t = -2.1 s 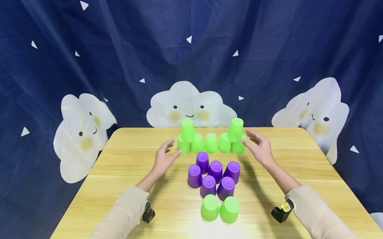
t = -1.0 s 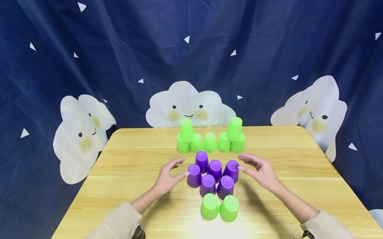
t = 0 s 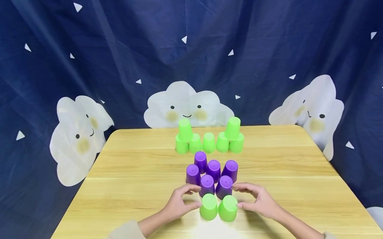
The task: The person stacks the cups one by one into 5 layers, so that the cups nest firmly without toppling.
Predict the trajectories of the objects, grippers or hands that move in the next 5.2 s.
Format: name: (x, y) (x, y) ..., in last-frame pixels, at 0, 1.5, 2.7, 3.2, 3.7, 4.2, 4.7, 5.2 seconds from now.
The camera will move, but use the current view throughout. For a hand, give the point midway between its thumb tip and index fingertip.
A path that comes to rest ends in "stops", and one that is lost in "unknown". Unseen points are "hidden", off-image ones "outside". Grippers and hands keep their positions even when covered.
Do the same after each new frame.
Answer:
green plastic cup: (209, 206) (207, 202) (202, 181) (200, 168) (201, 158) (199, 151) (199, 142) (200, 136)
green plastic cup: (228, 208) (230, 203) (228, 177) (223, 166) (220, 158) (217, 150) (219, 140) (217, 135)
left hand: (200, 198) (206, 200) (200, 178) (199, 165) (200, 155) (198, 148) (198, 137) (200, 132)
right hand: (235, 198) (230, 200) (230, 175) (225, 163) (220, 155) (218, 146) (219, 136) (217, 131)

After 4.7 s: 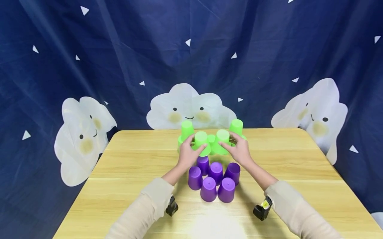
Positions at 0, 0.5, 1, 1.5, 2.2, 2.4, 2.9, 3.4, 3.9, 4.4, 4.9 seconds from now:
green plastic cup: (202, 143) (202, 138) (202, 135) (202, 134) stops
green plastic cup: (221, 142) (220, 137) (220, 133) stops
left hand: (201, 139) (202, 134) (201, 130) (200, 129) (202, 127) (202, 127) (204, 126) (205, 131) (204, 145) (200, 159) (198, 167)
right hand: (222, 138) (219, 133) (220, 128) (219, 128) (221, 126) (220, 126) (222, 126) (227, 130) (227, 145) (229, 155) (232, 165)

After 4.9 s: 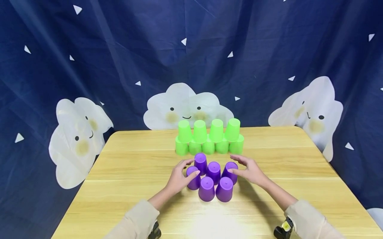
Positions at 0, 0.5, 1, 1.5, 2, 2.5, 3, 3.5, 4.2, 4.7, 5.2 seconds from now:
purple plastic cup: (193, 178) (192, 178) (193, 178) (193, 178) (190, 175) (185, 168) (184, 162) (184, 155) (184, 139) (184, 130) (186, 121)
purple plastic cup: (230, 173) (230, 172) (230, 172) (231, 172) (234, 168) (234, 163) (236, 159) (234, 153) (232, 144) (230, 135) (223, 125)
left hand: (196, 167) (195, 172) (195, 175) (194, 176) (191, 173) (185, 166) (185, 160) (185, 153) (186, 138) (185, 126) (186, 117)
right hand: (230, 164) (230, 170) (230, 172) (232, 172) (234, 167) (234, 163) (237, 158) (235, 152) (234, 143) (230, 134) (223, 123)

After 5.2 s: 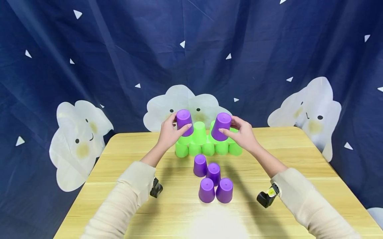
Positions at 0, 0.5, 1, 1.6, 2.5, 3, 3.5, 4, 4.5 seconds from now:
purple plastic cup: (185, 123) (187, 118) stops
purple plastic cup: (221, 126) (213, 119) (211, 115) (209, 115) stops
left hand: (185, 119) (186, 114) (188, 112) (188, 111) (184, 113) (175, 121) (176, 138) (184, 154) (197, 173)
right hand: (222, 124) (213, 116) (211, 112) (208, 111) (213, 111) (219, 121) (224, 140) (225, 157) (224, 178)

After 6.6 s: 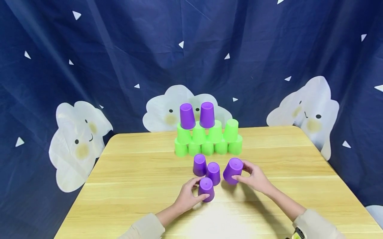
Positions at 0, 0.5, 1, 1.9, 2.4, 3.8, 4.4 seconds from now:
purple plastic cup: (233, 171) (235, 160) (233, 151) (230, 129) (228, 118) (228, 114) (227, 114)
purple plastic cup: (206, 189) (203, 187) (197, 179) (189, 157) (188, 143) (189, 112) (190, 100)
left hand: (206, 187) (202, 185) (196, 176) (187, 155) (185, 141) (187, 107) (188, 95)
right hand: (233, 171) (235, 160) (233, 151) (230, 129) (227, 117) (229, 111) (233, 120)

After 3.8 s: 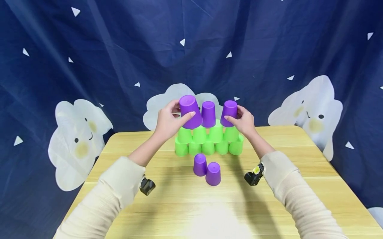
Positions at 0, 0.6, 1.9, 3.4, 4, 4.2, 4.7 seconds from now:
purple plastic cup: (190, 112) (191, 99) (195, 95) stops
left hand: (188, 107) (189, 94) (193, 89) (194, 86) (189, 90) (187, 92) (174, 104)
right hand: (230, 111) (234, 120) (218, 170) (214, 174) (214, 174) (216, 174) (219, 169)

